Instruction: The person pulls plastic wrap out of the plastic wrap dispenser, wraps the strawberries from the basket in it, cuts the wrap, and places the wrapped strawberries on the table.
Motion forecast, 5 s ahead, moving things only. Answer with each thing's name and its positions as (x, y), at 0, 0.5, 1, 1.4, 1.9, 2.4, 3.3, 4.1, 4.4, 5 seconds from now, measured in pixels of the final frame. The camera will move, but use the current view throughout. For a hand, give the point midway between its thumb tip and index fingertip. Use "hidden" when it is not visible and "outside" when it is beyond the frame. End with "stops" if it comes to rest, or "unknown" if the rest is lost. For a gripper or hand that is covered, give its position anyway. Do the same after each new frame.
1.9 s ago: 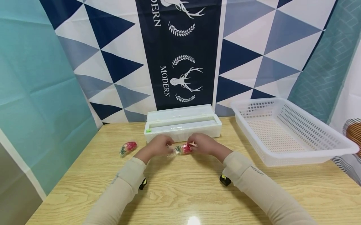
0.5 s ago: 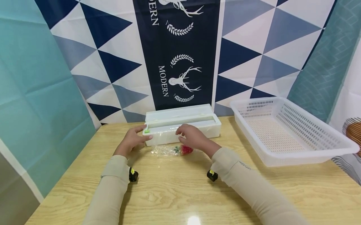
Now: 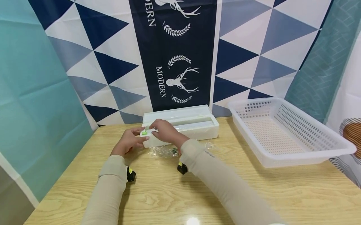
right hand: (157, 131) (147, 138) (148, 138) (149, 137) (154, 136) (159, 134) (164, 134) (166, 133) (166, 132) (175, 131)

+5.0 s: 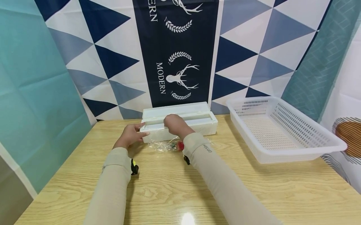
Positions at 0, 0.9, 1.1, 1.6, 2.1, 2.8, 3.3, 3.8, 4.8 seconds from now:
right hand: (174, 127) (184, 125) (186, 125) (196, 124) (204, 123) (211, 123) (215, 122) (218, 121) (220, 120)

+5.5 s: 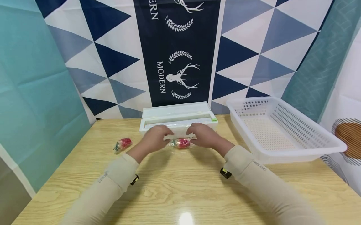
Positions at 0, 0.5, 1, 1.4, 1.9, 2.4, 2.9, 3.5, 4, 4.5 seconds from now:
red strawberry with green leaves: (182, 144) (183, 143) (182, 145) (183, 152) (183, 161) (184, 163) (182, 161) (180, 155) (182, 156) (181, 153)
sheet of clear plastic wrap: (180, 138) (182, 139) (182, 141) (183, 145) (183, 154) (183, 161) (182, 160) (180, 155) (182, 155) (182, 152)
left hand: (177, 138) (186, 144) (184, 147) (184, 154) (185, 163) (185, 164) (185, 161) (181, 152) (185, 156) (185, 154)
right hand: (195, 138) (191, 145) (188, 147) (190, 154) (191, 163) (192, 164) (192, 160) (191, 151) stops

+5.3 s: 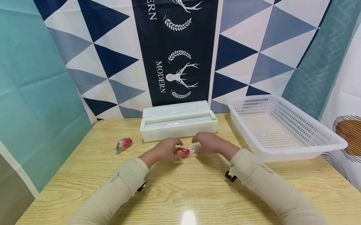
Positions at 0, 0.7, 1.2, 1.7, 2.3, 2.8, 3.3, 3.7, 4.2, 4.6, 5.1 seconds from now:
red strawberry with green leaves: (182, 153) (184, 151) (181, 150) (179, 148) (185, 142) (187, 136) (187, 138) (187, 139) (188, 140) (191, 135) (192, 131)
sheet of clear plastic wrap: (190, 151) (193, 152) (192, 150) (188, 148) (187, 142) (189, 137) (187, 138) (187, 139) (186, 141) (185, 135) (186, 132)
left hand: (188, 152) (190, 153) (188, 152) (186, 150) (194, 143) (196, 136) (196, 139) (194, 142) (191, 141) (185, 139) (183, 134)
right hand: (201, 147) (206, 138) (207, 146) (203, 144) (200, 140) (198, 134) (196, 136) (195, 137) (196, 138) (199, 133) (201, 130)

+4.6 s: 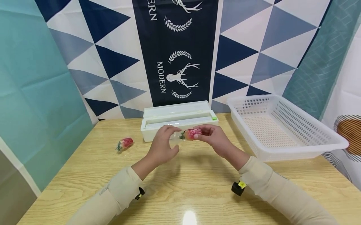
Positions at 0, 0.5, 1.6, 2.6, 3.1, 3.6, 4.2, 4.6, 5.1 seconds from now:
red strawberry with green leaves: (191, 134) (192, 131) (189, 141) (187, 140) (186, 144) (178, 145) (164, 147) (149, 148) (135, 147)
sheet of clear plastic wrap: (186, 135) (186, 131) (188, 141) (186, 140) (186, 144) (178, 145) (164, 147) (149, 148) (135, 147)
left hand: (185, 139) (183, 134) (193, 140) (193, 138) (194, 145) (186, 147) (171, 149) (157, 150) (141, 149)
right hand: (200, 132) (202, 129) (197, 137) (199, 138) (197, 139) (197, 145) (201, 147) (206, 147) (209, 147)

